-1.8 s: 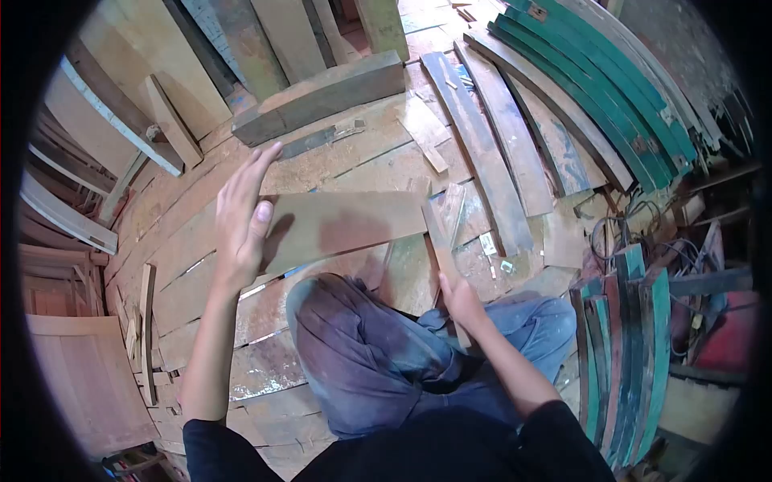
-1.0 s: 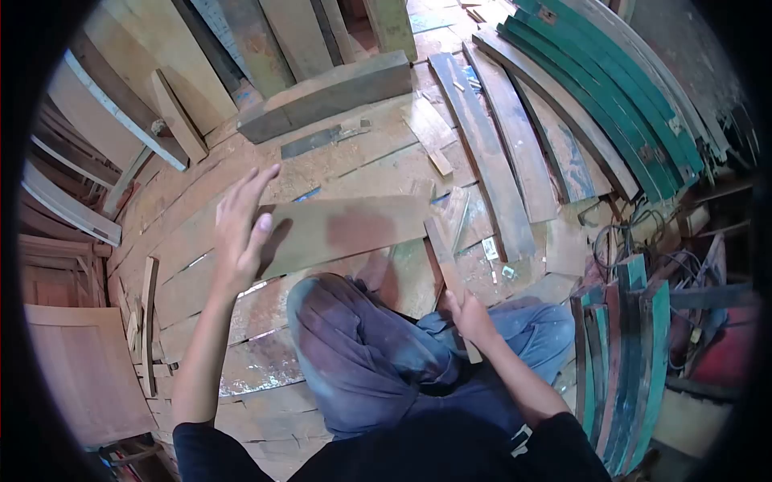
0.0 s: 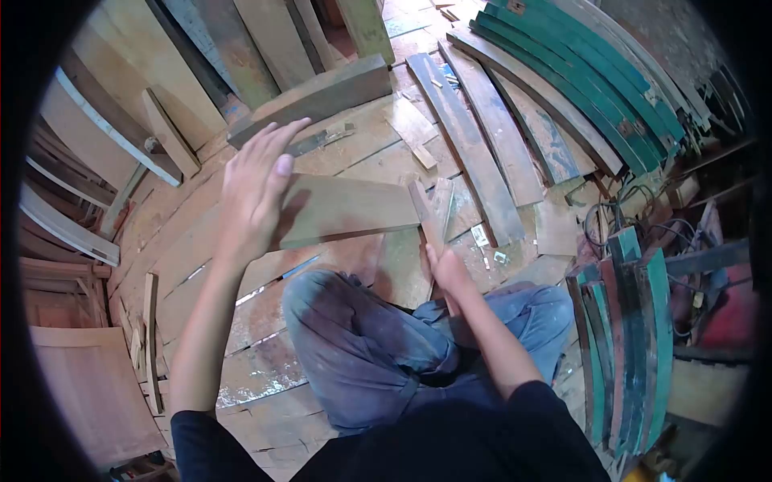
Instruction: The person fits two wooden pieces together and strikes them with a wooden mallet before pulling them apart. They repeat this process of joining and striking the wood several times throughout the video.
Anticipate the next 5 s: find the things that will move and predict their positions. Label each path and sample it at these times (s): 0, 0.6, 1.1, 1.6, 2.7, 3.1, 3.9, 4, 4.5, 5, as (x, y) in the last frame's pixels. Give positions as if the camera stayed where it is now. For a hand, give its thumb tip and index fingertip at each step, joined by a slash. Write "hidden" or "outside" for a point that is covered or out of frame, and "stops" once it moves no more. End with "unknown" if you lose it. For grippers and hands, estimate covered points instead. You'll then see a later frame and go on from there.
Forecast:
thick light wooden plank: (341, 207) (332, 221) (324, 230) (353, 222) (357, 232) (382, 227) (329, 211) (341, 212) (382, 215) (371, 247)
wooden sanding stick (mallet-like): (432, 235) (379, 230) (419, 239) (436, 238) (389, 236) (370, 241) (483, 271) (465, 247) (432, 238) (380, 232)
left hand: (289, 158)/(300, 124) (292, 159)/(299, 127) (259, 195)/(266, 165) (272, 172)/(290, 151) (297, 163)/(307, 135) (282, 184)/(297, 157) (241, 160)/(256, 167) (278, 165)/(283, 160) (371, 181)/(364, 102) (348, 226)/(342, 137)
right hand: (428, 248)/(441, 259) (391, 256)/(396, 260) (422, 255)/(429, 260) (425, 257)/(433, 261) (406, 262)/(410, 264) (395, 267)/(395, 270) (489, 269)/(479, 285) (471, 260)/(469, 261) (431, 247)/(434, 250) (398, 256)/(403, 257)

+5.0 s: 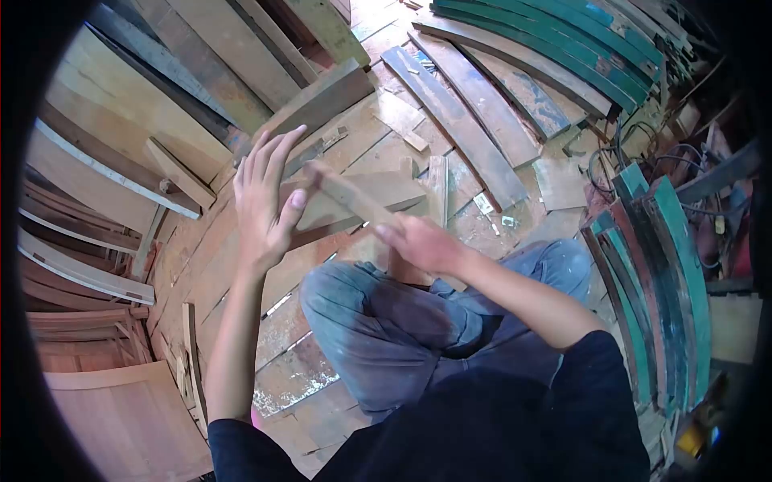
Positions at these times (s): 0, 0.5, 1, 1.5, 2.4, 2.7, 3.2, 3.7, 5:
thick light wooden plank: (335, 210) (357, 187) (318, 186) (282, 182) (302, 186) (333, 166) (374, 125) (357, 149) (372, 138)
wooden sanding stick (mallet-like): (368, 210) (364, 209) (393, 209) (393, 212) (388, 211) (382, 137) (418, 94) (393, 115) (415, 102)
left hand: (307, 193)/(297, 130) (314, 185)/(298, 118) (310, 183)/(298, 113) (310, 182)/(297, 107) (314, 163)/(303, 92) (316, 101)/(306, 39) unknown
right hand: (385, 226)/(397, 230) (380, 229)/(387, 224) (400, 225)/(408, 233) (404, 235)/(408, 233) (388, 224)/(393, 225) (351, 202)/(376, 170) (378, 151)/(402, 124) (365, 168)/(388, 139) (378, 148)/(405, 125)

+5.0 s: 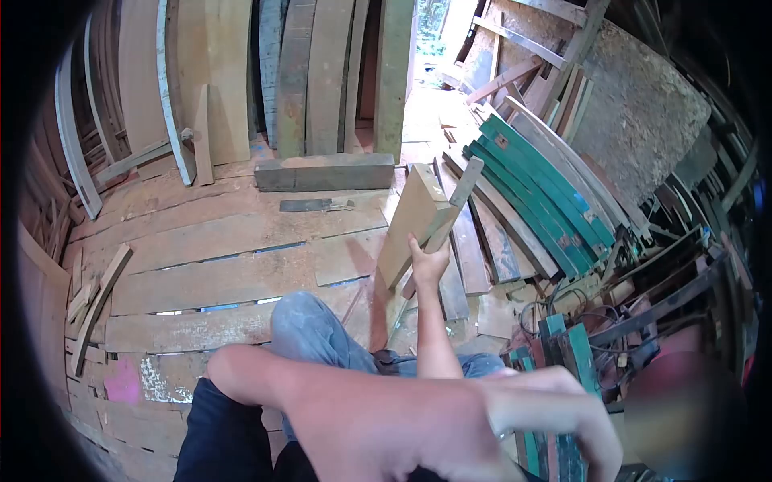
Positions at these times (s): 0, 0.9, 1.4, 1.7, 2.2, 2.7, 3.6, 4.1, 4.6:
thick light wooden plank: (408, 227) (413, 224) (415, 223) (415, 222) (415, 224) (421, 228) (449, 253) (445, 256) (449, 263)
wooden sanding stick (mallet-like): (446, 219) (449, 215) (445, 224) (447, 222) (445, 224) (451, 248) (519, 351) (519, 301) (504, 247)
right hand: (410, 235)/(431, 230) (413, 235)/(431, 229) (411, 239)/(430, 232) (410, 236)/(429, 231) (411, 237)/(431, 230) (438, 258)/(431, 261) (511, 370)/(536, 350) (501, 331)/(529, 307) (475, 263)/(521, 236)

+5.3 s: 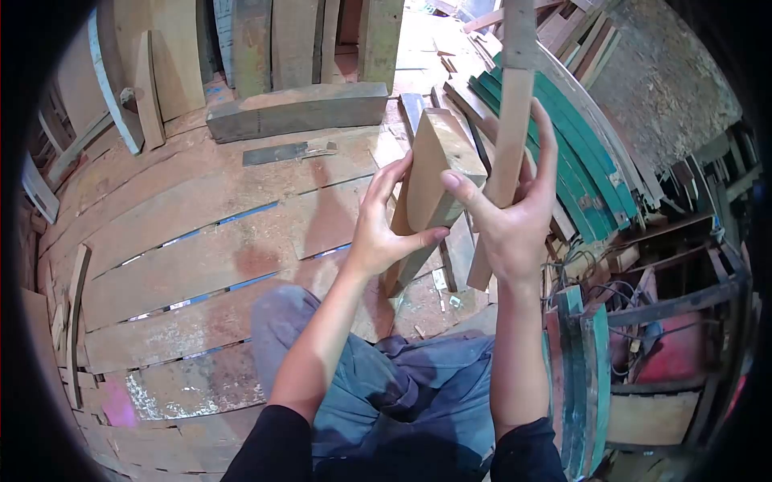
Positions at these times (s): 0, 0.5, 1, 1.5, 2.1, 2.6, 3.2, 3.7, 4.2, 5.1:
thick light wooden plank: (428, 193) (450, 198) (450, 213) (464, 240) (445, 249) (429, 241) (470, 253) (432, 208) (453, 231) (472, 218)
wooden sanding stick (mallet-like): (508, 151) (542, 163) (578, 150) (588, 273) (543, 242) (536, 273) (562, 238) (557, 258) (561, 251) (569, 248)
left hand: (449, 238)/(411, 153) (463, 243)/(413, 160) (432, 228)/(419, 185) (451, 264)/(445, 229) (441, 270)/(451, 203) (432, 269)/(443, 200) (458, 279)/(475, 227) (433, 241)/(428, 200) (446, 258)/(450, 211) (472, 245)/(458, 200)
right hand: (444, 177)/(527, 104) (475, 194)/(562, 139) (565, 175)/(594, 132) (594, 321)/(602, 268) (559, 303)/(558, 246) (558, 326)/(555, 272) (570, 291)/(578, 231) (560, 312)/(573, 255) (564, 308)/(578, 248) (570, 300)/(585, 240)

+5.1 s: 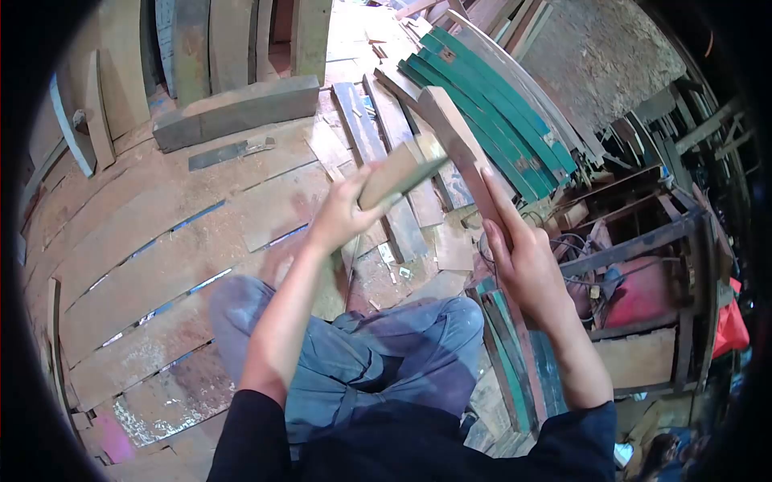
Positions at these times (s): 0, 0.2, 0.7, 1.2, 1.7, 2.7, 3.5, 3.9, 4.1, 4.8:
thick light wooden plank: (393, 177) (376, 167) (389, 192) (400, 176) (432, 199) (413, 181) (426, 224) (407, 232) (416, 271) (416, 271)
wooden sanding stick (mallet-like): (480, 183) (482, 207) (468, 171) (487, 192) (500, 206) (498, 228) (504, 213) (479, 217) (465, 205) (447, 195)
left hand: (395, 200)/(379, 163) (378, 188)/(362, 149) (394, 216)/(380, 170) (400, 205)/(389, 161) (420, 217)/(422, 178) (401, 191)/(393, 156) (413, 238)/(414, 195) (400, 246)/(394, 187) (397, 230)/(369, 122) (353, 163)/(383, 97)
right hand: (492, 232)/(493, 173) (494, 258)/(496, 201) (484, 223)/(479, 162) (499, 240)/(502, 183) (507, 253)/(517, 197) (501, 269)/(513, 217) (506, 258)/(507, 215) (496, 263)/(485, 228) (483, 257)/(476, 219) (479, 247)/(459, 210)

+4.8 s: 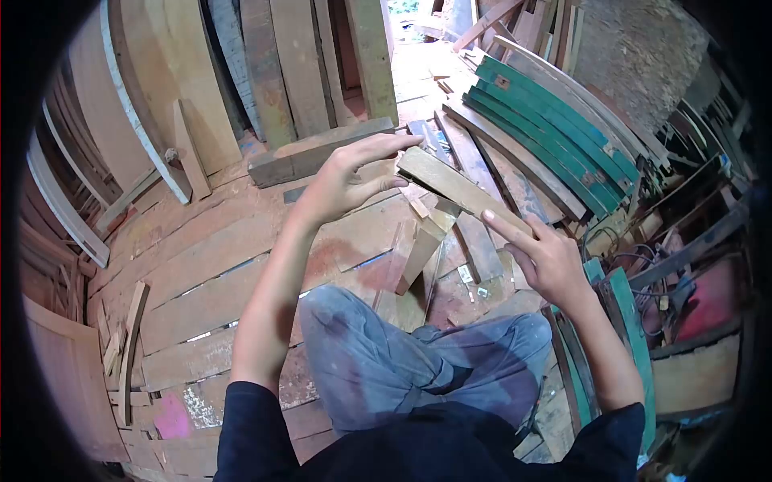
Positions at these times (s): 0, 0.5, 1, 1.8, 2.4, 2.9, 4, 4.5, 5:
thick light wooden plank: (425, 247) (425, 247) (425, 247) (432, 211) (463, 198) (461, 197) (453, 200) (443, 231) (450, 235)
wooden sanding stick (mallet-like): (480, 205) (478, 204) (479, 206) (536, 222) (532, 179) (528, 178) (523, 182) (500, 199) (517, 199)
left hand: (404, 186)/(418, 139) (409, 177)/(416, 142) (417, 187)/(419, 141) (443, 221)/(438, 194) (474, 212)/(469, 175) (471, 214)/(466, 175) (462, 214)/(462, 181) (455, 208)/(454, 182) (465, 210)/(461, 189)
right hand: (514, 246)/(488, 215) (514, 247)/(491, 213) (511, 250)/(488, 214) (559, 211)/(516, 211) (539, 202)/(530, 162) (535, 203)/(527, 161) (530, 205)/(519, 165) (514, 227)/(501, 183) (532, 222)/(515, 180)

